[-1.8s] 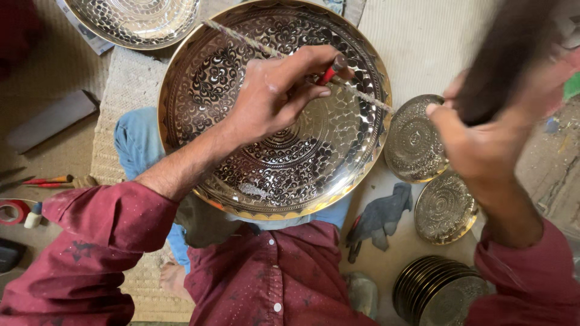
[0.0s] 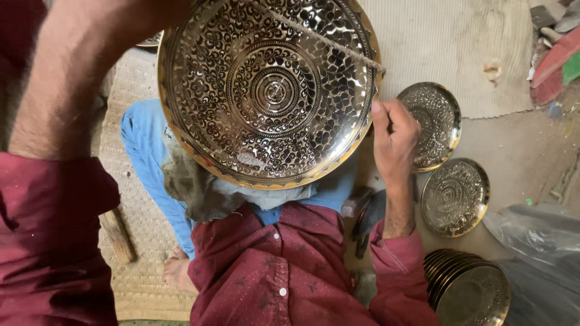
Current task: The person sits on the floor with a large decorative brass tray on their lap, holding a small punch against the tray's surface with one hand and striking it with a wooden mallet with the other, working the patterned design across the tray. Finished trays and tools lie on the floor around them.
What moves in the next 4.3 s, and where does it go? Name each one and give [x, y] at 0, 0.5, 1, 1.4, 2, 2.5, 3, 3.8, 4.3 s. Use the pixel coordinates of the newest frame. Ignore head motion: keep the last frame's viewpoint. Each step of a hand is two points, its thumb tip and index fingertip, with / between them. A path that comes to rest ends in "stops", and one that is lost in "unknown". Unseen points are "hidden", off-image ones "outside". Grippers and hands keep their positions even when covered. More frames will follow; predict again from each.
small red-handled punch: hidden hidden hidden [255, 129] [266, 141] [262, 138] [267, 139] stops
dark wooden mallet: [359, 201] [359, 201] [359, 201] [355, 207] [409, 199] [401, 160] [393, 150] [353, 145] [329, 156]
right hand: [376, 103]/[377, 115] [341, 162]/[338, 179] [366, 150]/[362, 156] [364, 213]/[361, 184] [377, 199]/[405, 184] [347, 194]/[375, 172] [348, 182]/[410, 158] [343, 192]/[372, 142] [352, 189]/[356, 146]

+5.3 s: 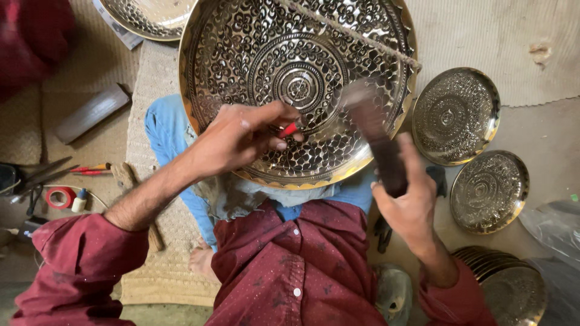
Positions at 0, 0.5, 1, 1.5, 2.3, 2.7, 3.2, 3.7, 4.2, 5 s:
small red-handled punch: [290, 129] [291, 126] [293, 124] [293, 125] [294, 127] [293, 128] [283, 130] [291, 142] [291, 139] [294, 138]
dark wooden mallet: [378, 142] [396, 141] [393, 136] [389, 129] [368, 138] [352, 144] [405, 179] [477, 188] [365, 139] [374, 138]
left hand: [281, 140]/[299, 118] [274, 132]/[298, 116] [288, 138]/[299, 115] [287, 139]/[299, 118] [284, 138]/[299, 115] [279, 137]/[299, 114] [280, 145]/[290, 115] [278, 154]/[301, 127] [267, 152]/[297, 121] [269, 152]/[300, 122]
right hand: [377, 182]/[407, 134] [384, 172]/[431, 143] [372, 176]/[406, 130] [377, 174]/[411, 118] [375, 176]/[389, 128] [385, 169]/[379, 129] [360, 180]/[407, 162] [406, 187]/[495, 174] [373, 183]/[390, 143] [376, 190]/[393, 131]

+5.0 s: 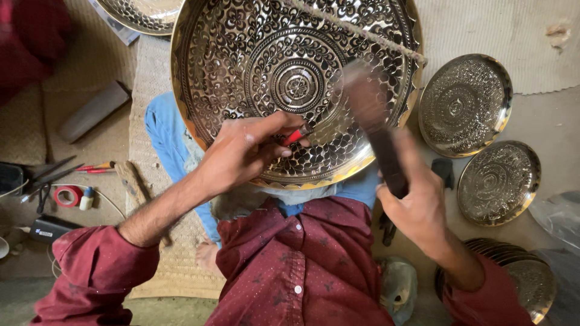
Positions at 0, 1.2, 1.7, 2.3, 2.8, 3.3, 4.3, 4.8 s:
small red-handled punch: [295, 136] [289, 129] [286, 126] [290, 127] [289, 129] [292, 128] [334, 293] [283, 110]
dark wooden mallet: [378, 133] [392, 131] [368, 123] [381, 113] [353, 134] [382, 115] [442, 185] [435, 144]
left hand: [270, 150]/[300, 120] [281, 142]/[290, 116] [284, 140]/[291, 114] [289, 138]/[294, 116] [286, 139]/[294, 114] [283, 141]/[292, 119] [350, 300]/[381, 291] [284, 130]/[284, 103]
right hand: [380, 186]/[398, 126] [389, 164]/[436, 127] [385, 168]/[399, 114] [384, 171]/[389, 110] [388, 173]/[381, 118] [384, 170]/[393, 111] [381, 169]/[430, 160] [384, 170]/[413, 162]

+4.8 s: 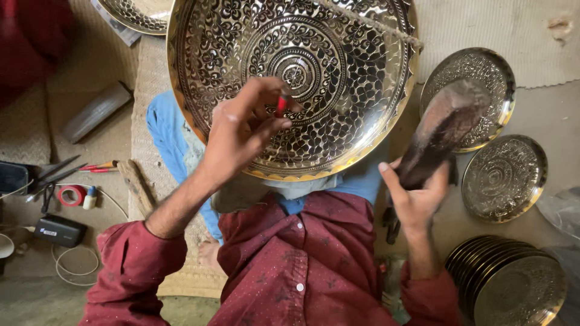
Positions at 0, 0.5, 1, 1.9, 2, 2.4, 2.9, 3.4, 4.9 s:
small red-handled punch: [282, 104] [294, 115] [286, 106] [285, 110] [284, 114] [285, 114] [277, 106] [285, 139] [291, 139]
dark wooden mallet: [437, 138] [493, 112] [411, 99] [377, 95] [352, 115] [356, 116] [382, 115] [420, 150] [364, 129]
left hand: [284, 125]/[283, 97] [288, 123]/[298, 101] [287, 117]/[289, 93] [281, 119]/[287, 93] [282, 117]/[288, 92] [284, 120]/[288, 95] [281, 116]/[284, 93] [291, 152]/[282, 121] [293, 151]/[294, 121]
right hand: [385, 165]/[415, 156] [419, 157]/[513, 124] [390, 147]/[420, 98] [394, 142]/[394, 89] [394, 143]/[393, 91] [396, 146]/[390, 92] [392, 155]/[413, 107] [375, 176]/[404, 161] [412, 152]/[382, 96]

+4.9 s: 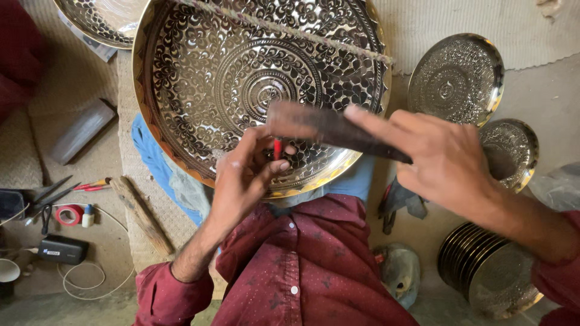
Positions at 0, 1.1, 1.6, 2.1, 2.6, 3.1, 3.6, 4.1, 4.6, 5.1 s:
dark wooden mallet: [349, 132] [353, 106] [348, 124] [347, 115] [347, 107] [342, 121] [344, 116] [346, 119] [369, 90] [340, 117]
left hand: [280, 160]/[278, 130] [285, 159]/[279, 126] [280, 155]/[278, 130] [275, 154]/[263, 126] [276, 155]/[272, 132] [277, 156]/[277, 129] [278, 156]/[278, 128] [277, 155]/[279, 133] [274, 152]/[275, 130] [274, 156]/[265, 131]
right hand: [399, 152]/[364, 99] [397, 149]/[361, 105] [397, 141]/[362, 98] [394, 134]/[368, 104] [380, 148]/[359, 105] [387, 155]/[361, 100] [404, 151]/[359, 116] [389, 152]/[366, 99] [383, 139]/[383, 81] [389, 144]/[357, 104]

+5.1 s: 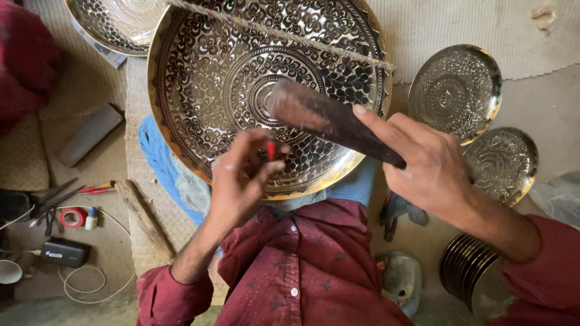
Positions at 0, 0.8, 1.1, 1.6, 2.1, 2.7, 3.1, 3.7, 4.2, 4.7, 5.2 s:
small red-handled punch: [271, 149] [275, 150] [277, 149] [278, 151] [279, 149] [276, 148] [281, 139] [288, 126] [294, 114] [310, 114] [313, 117]
dark wooden mallet: [343, 123] [344, 138] [349, 121] [347, 141] [349, 122] [343, 126] [392, 117] [429, 155] [450, 124] [466, 97] [376, 110]
left hand: [277, 160]/[269, 135] [277, 162]/[274, 134] [280, 165]/[273, 136] [281, 162]/[276, 136] [280, 163]/[277, 134] [278, 161]/[277, 135] [309, 246]/[329, 242] [298, 182]/[292, 165] [301, 124]/[294, 97] [310, 121]/[316, 97] [311, 127]/[318, 100]
right hand: [390, 150]/[359, 110] [394, 162]/[355, 112] [390, 158]/[364, 101] [390, 159]/[361, 110] [389, 162]/[363, 108] [384, 152]/[356, 100] [383, 150]/[410, 110] [368, 163]/[404, 147] [383, 162]/[418, 133] [403, 150]/[451, 115] [410, 137]/[422, 98]

